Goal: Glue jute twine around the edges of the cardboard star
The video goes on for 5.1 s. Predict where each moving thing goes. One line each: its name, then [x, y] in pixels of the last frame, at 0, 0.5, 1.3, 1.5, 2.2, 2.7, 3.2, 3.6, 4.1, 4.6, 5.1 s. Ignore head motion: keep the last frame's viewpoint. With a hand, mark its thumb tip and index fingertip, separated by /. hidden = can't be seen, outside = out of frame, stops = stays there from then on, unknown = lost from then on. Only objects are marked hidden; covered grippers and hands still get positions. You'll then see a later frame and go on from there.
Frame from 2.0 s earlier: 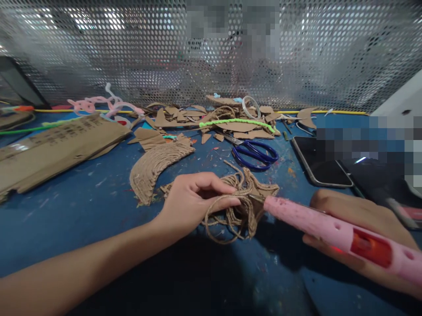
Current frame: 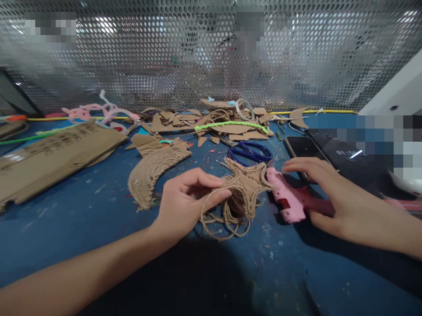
large twine-edged cardboard star: [248, 184] [263, 182] [262, 175] [252, 179] [248, 184] [250, 184] [251, 181] [252, 184] [254, 176] [251, 179] [251, 182]
pink hot glue gun: [290, 198] [301, 219] stops
bundle of jute twine: [226, 216] [235, 216] [239, 210] [238, 210] [237, 208] [238, 208] [236, 206] [237, 213] [236, 219] stops
left hand: [229, 194]/[219, 192] [254, 214]/[234, 209] [249, 208]/[241, 194] [246, 202]/[220, 177] [249, 197]/[230, 176] [248, 198]/[234, 177] [241, 199]/[235, 179] [242, 191]/[237, 187] [249, 205]/[242, 214] [244, 193]/[237, 191] [255, 205]/[239, 197]
right hand: [306, 206]/[285, 173] [250, 215]/[257, 213] [266, 189]/[261, 179] [256, 188]/[254, 194] [252, 202]/[254, 188] [250, 198]/[263, 194] [250, 199]/[260, 191] [254, 203]/[268, 196] [254, 199]/[268, 191] [251, 200]/[265, 192] [251, 203]/[269, 198]

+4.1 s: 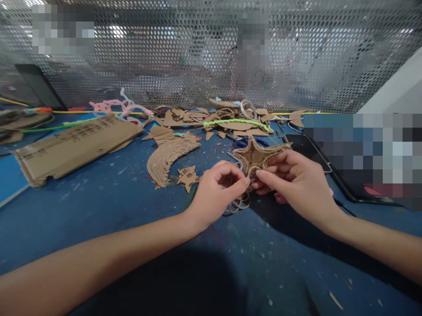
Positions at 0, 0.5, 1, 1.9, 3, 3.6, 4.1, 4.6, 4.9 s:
large twine-edged cardboard star: [254, 157] [251, 159] [252, 161] [266, 148] [336, 83] [333, 95] [291, 117] [255, 174] [257, 186]
bundle of jute twine: [237, 202] [236, 200] [238, 201] [241, 187] [213, 150] [213, 117] [220, 147] stops
left hand: [250, 180]/[244, 187] [246, 169]/[240, 169] [254, 178]/[242, 175] [255, 184]/[255, 179] [213, 141]/[215, 129] [138, 106]/[143, 113] [133, 99]/[122, 93] [227, 151]/[241, 172] [241, 163]/[253, 170]
right hand: [253, 173]/[266, 170] [252, 174]/[263, 171] [251, 176]/[266, 174] [261, 163]/[268, 164] [332, 95]/[331, 105] [327, 103]/[334, 108] [292, 127]/[297, 128] [267, 175]/[267, 169] [264, 169]/[261, 171]

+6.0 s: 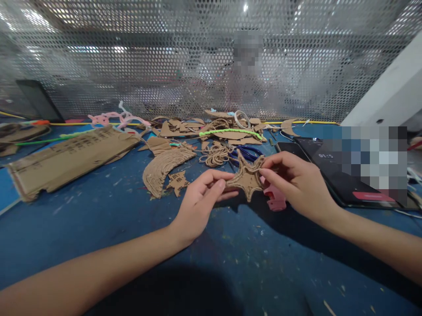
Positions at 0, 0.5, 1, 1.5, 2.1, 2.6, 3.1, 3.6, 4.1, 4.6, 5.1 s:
large twine-edged cardboard star: [249, 178] [243, 201] [241, 195] [240, 201] [238, 201] [237, 204] [237, 205] [252, 202] [211, 154] [224, 165] [234, 185]
pink hot glue gun: [276, 197] [276, 197] [276, 197] [276, 197] [276, 197] [276, 197] [276, 197] [276, 197] [274, 191] [294, 188] [289, 217]
left hand: [227, 179]/[232, 181] [241, 191]/[235, 177] [239, 193]/[238, 180] [241, 195]/[241, 185] [239, 194]/[241, 183] [238, 199]/[240, 192] [236, 195]/[237, 196] [241, 188]/[244, 182] [197, 160]/[199, 156] [209, 165]/[211, 162] [222, 177]/[228, 176]
right hand: [262, 171]/[262, 175] [254, 184]/[254, 190] [250, 193]/[252, 199] [249, 193]/[251, 198] [251, 199]/[247, 187] [251, 202]/[246, 192] [253, 200]/[244, 197] [252, 183]/[239, 187] [284, 195]/[270, 178] [292, 198]/[284, 184] [282, 215]/[277, 211]

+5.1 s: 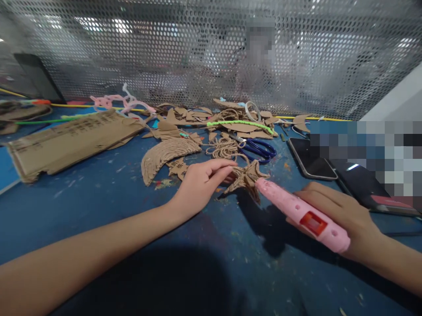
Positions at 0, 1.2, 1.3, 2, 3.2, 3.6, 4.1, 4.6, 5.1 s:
large twine-edged cardboard star: [245, 179] [247, 180] [247, 180] [247, 180] [260, 214] [266, 241] [258, 221] [257, 238] [259, 240]
pink hot glue gun: [303, 217] [301, 201] [300, 201] [301, 203] [285, 176] stops
left hand: [233, 169]/[238, 168] [233, 173]/[238, 171] [233, 173]/[239, 171] [235, 173]/[238, 171] [246, 180]/[248, 188] [256, 203]/[255, 211] [241, 199]/[247, 204] [236, 223]/[240, 227] [238, 227]/[255, 231]
right hand: [297, 214]/[292, 209] [296, 201]/[302, 205] [296, 202]/[298, 203] [296, 203]/[302, 207] [290, 190]/[279, 157] [271, 212]/[266, 212] [276, 207]/[279, 214] [270, 218]/[266, 226] [267, 220]/[264, 229]

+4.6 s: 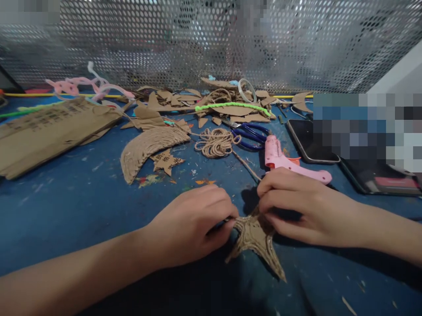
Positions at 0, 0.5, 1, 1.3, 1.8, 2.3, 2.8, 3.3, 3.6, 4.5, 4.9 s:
left hand: [231, 220]/[236, 223] [233, 225]/[252, 227] [235, 227]/[246, 234] [235, 228]/[247, 234] [234, 224]/[245, 227] [236, 235]/[245, 238] [244, 251]/[235, 263] [233, 223]/[239, 214] [236, 225]/[237, 222] [236, 242]/[238, 241] [233, 228]/[237, 226]
right hand: [268, 212]/[264, 221] [265, 215]/[262, 223] [268, 216]/[262, 225] [268, 216]/[265, 225] [276, 205]/[273, 217] [266, 205]/[260, 212] [260, 217]/[246, 216] [257, 218]/[247, 220] [250, 223]/[242, 224] [267, 204]/[258, 213] [299, 181]/[289, 160]

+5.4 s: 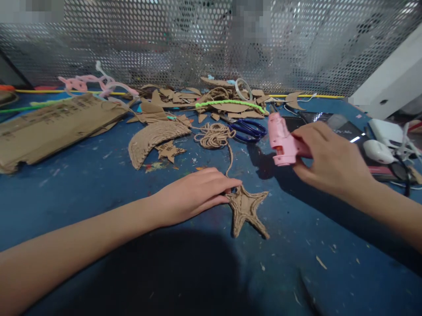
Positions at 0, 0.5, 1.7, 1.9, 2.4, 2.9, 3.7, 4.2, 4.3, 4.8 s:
large twine-edged cardboard star: [246, 207] [237, 208] [241, 204] [241, 203] [241, 200] [242, 201] [241, 199] [243, 199] [242, 202] [242, 204]
pink hot glue gun: [285, 141] [318, 196] [291, 202] [301, 206] [308, 196] [275, 145] [269, 97] [269, 130] [268, 131] [270, 127]
blue-handled scissors: [247, 130] [247, 130] [247, 130] [247, 130] [247, 130] [247, 130] [235, 110] stops
left hand: [227, 199]/[241, 186] [223, 197]/[235, 184] [226, 198]/[235, 187] [226, 196]/[235, 186] [225, 196]/[236, 186] [225, 196]/[234, 185] [224, 196]/[234, 184] [225, 194]/[236, 184] [225, 194]/[236, 184] [225, 197]/[229, 188]
right hand: [293, 156]/[289, 142] [299, 205]/[316, 212] [282, 204]/[304, 210] [290, 213]/[312, 218] [294, 211]/[321, 215] [264, 158]/[261, 149] [254, 103]/[260, 103] [260, 141]/[270, 131] [264, 138]/[275, 124] [268, 129]/[277, 123]

